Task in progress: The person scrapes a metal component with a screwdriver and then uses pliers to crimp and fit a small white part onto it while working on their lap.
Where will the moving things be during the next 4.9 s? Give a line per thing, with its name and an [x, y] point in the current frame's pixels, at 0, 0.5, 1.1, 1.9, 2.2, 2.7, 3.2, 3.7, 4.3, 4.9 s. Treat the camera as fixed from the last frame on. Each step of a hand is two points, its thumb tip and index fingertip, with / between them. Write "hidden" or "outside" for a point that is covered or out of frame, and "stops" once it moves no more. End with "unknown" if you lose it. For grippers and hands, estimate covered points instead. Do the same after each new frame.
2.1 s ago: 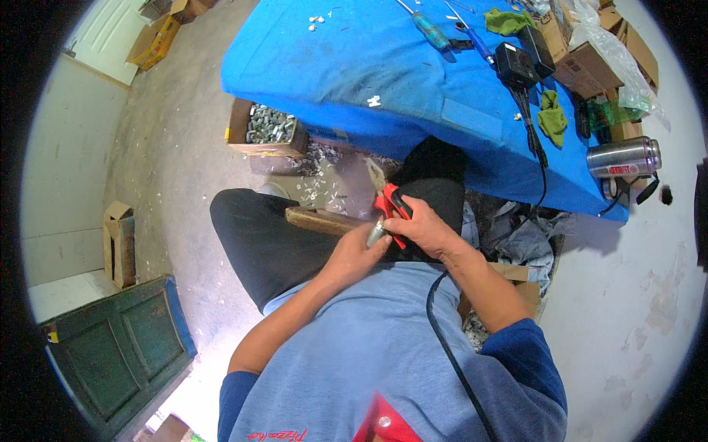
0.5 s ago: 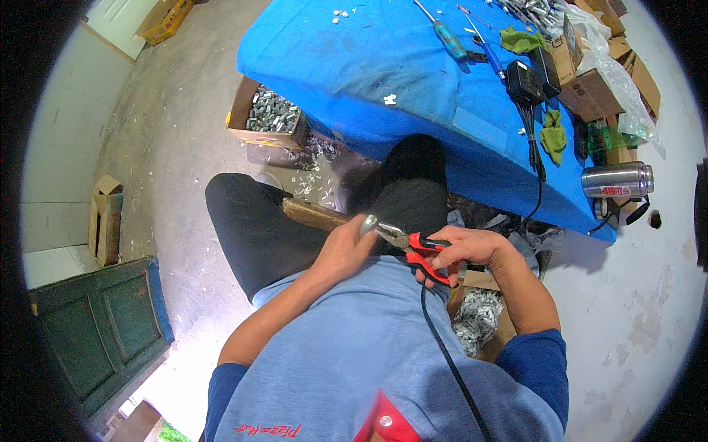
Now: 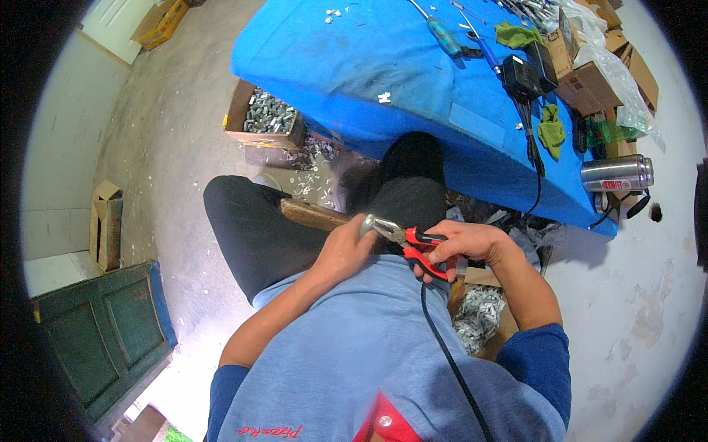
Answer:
right hand: [430, 261]/[416, 260] [429, 249]/[414, 248] [428, 264]/[414, 260] [429, 261]/[414, 259] [433, 258]/[420, 260] [432, 256]/[416, 256] [424, 259]/[410, 258] [418, 263]/[411, 266] [420, 255]/[413, 263] [415, 262]/[408, 264]

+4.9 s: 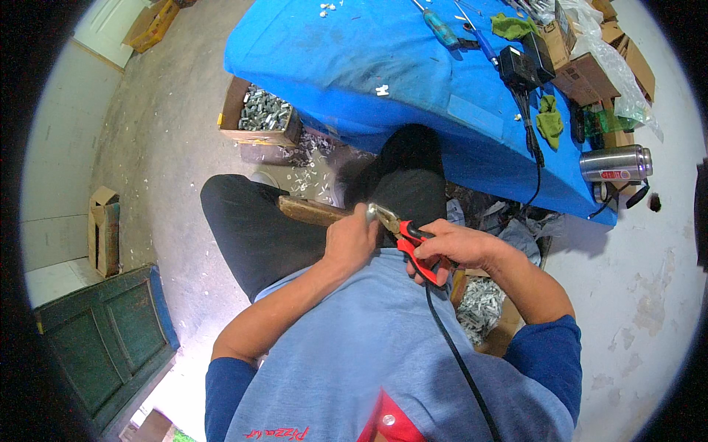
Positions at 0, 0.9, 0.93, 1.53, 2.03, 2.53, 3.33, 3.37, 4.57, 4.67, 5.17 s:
red and black pliers: [405, 235] [405, 232] [405, 232] [401, 231] [400, 227] [400, 226] [388, 221] [387, 221] [370, 182] [368, 185] [361, 187]
small silver metal component: [371, 212] [371, 210] [371, 210] [367, 212] [361, 209] [363, 207] [357, 206] [357, 206] [366, 223] stops
left hand: [375, 223]/[363, 217] [375, 220]/[363, 217] [375, 220]/[362, 217] [374, 222]/[359, 219] [368, 216]/[357, 214] [371, 215]/[358, 212] [365, 214]/[353, 213] [365, 214]/[353, 213] [375, 227]/[369, 218] [375, 228]/[371, 217] [381, 230]/[379, 228]
right hand: [417, 255]/[410, 258] [416, 252]/[414, 255] [416, 252]/[413, 255] [413, 257]/[411, 249] [418, 254]/[405, 228] [411, 257]/[411, 248] [404, 247]/[400, 231] [404, 246]/[399, 229] [368, 209]/[369, 195] [369, 213]/[367, 197] [365, 215]/[356, 188]

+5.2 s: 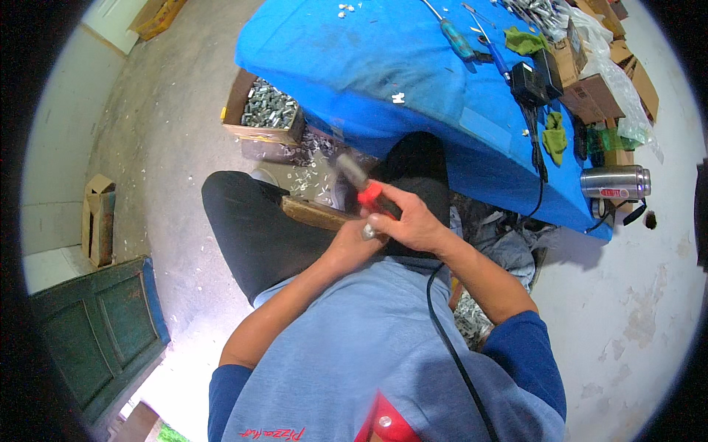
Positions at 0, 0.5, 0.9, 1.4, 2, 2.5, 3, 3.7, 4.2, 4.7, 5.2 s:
red and black pliers: [371, 193] [399, 242] [397, 245] [392, 244] [389, 242] [390, 239] [391, 237] [396, 237] [399, 238] [397, 238] [360, 268]
small silver metal component: [368, 231] [357, 220] stops
left hand: [386, 236]/[384, 234] [376, 219]/[372, 229] [370, 220]/[368, 224] [373, 214]/[367, 226] [372, 213]/[366, 225] [370, 214]/[364, 223] [369, 214]/[366, 217] [372, 219]/[374, 220] [373, 220]/[372, 221] [370, 220]/[367, 220] [366, 210]/[361, 223]
right hand: [373, 222]/[365, 194] [416, 259]/[399, 253] [414, 266]/[398, 260] [411, 263]/[396, 261] [407, 260]/[394, 259] [406, 255]/[394, 256] [408, 251]/[393, 254] [416, 250]/[399, 253] [415, 245]/[400, 252] [406, 238]/[399, 250] [377, 251]/[353, 274]

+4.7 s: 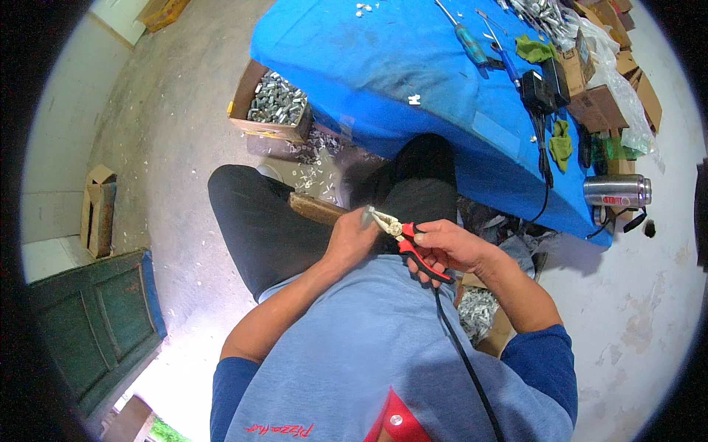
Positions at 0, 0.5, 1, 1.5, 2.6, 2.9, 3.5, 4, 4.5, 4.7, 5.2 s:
red and black pliers: [407, 238] [371, 266] [406, 212] [388, 237] [400, 222] [399, 223] [403, 220] [402, 222] [411, 220] [413, 220] [414, 226]
small silver metal component: [367, 217] [365, 214] [355, 207] [348, 209] [359, 212] [358, 213] [357, 219] [358, 221] [369, 229] stops
left hand: [379, 219]/[375, 219] [376, 209]/[370, 221] [374, 205]/[373, 217] [366, 207]/[362, 222] [371, 217]/[365, 236] [376, 221]/[366, 238] [382, 230]/[376, 235] [386, 230]/[381, 236] [395, 240]/[397, 240] [397, 242]/[403, 238] [395, 244]/[399, 243]
right hand: [417, 237]/[408, 249] [388, 249]/[363, 272] [413, 238]/[397, 209] [408, 258]/[375, 243] [422, 241]/[405, 217] [420, 241]/[403, 218] [425, 238]/[408, 212] [423, 240]/[405, 211] [433, 232]/[413, 205] [433, 232]/[414, 203] [427, 238]/[418, 219]

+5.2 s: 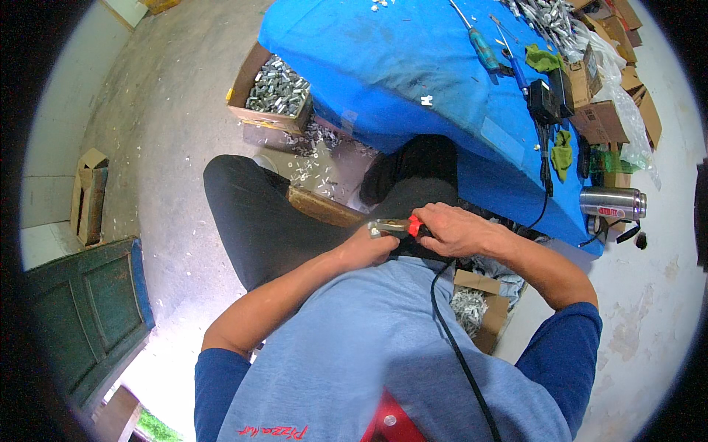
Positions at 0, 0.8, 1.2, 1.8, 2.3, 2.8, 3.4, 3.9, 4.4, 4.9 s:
right hand: [428, 239]/[419, 219] [434, 237]/[423, 210] [435, 234]/[417, 208] [444, 230]/[423, 206] [445, 228]/[425, 204] [436, 233]/[424, 218] [430, 234]/[419, 218] [436, 237]/[420, 214] stops

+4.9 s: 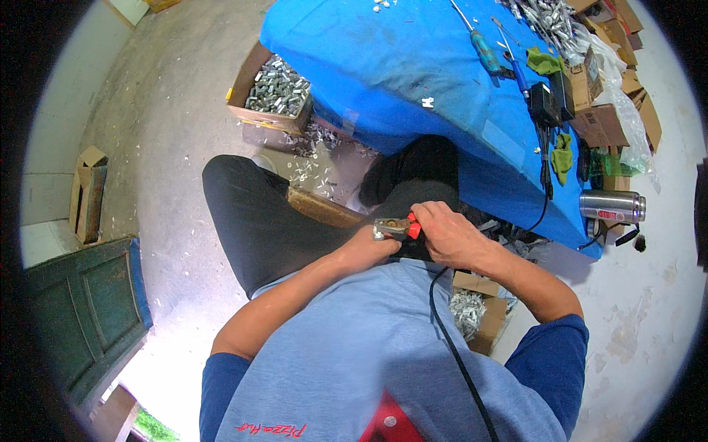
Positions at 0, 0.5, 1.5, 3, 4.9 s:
small silver metal component: [378, 232] [378, 233] [374, 229] [356, 226] [366, 230]
left hand: [399, 245]/[404, 241] [397, 248]/[402, 245] [393, 239]/[386, 248] [380, 233]/[365, 250] [388, 239]/[391, 240]
right hand: [432, 235]/[418, 211] [430, 239]/[420, 223] [428, 247]/[416, 221] [419, 233]/[411, 213] [418, 245]/[406, 221]

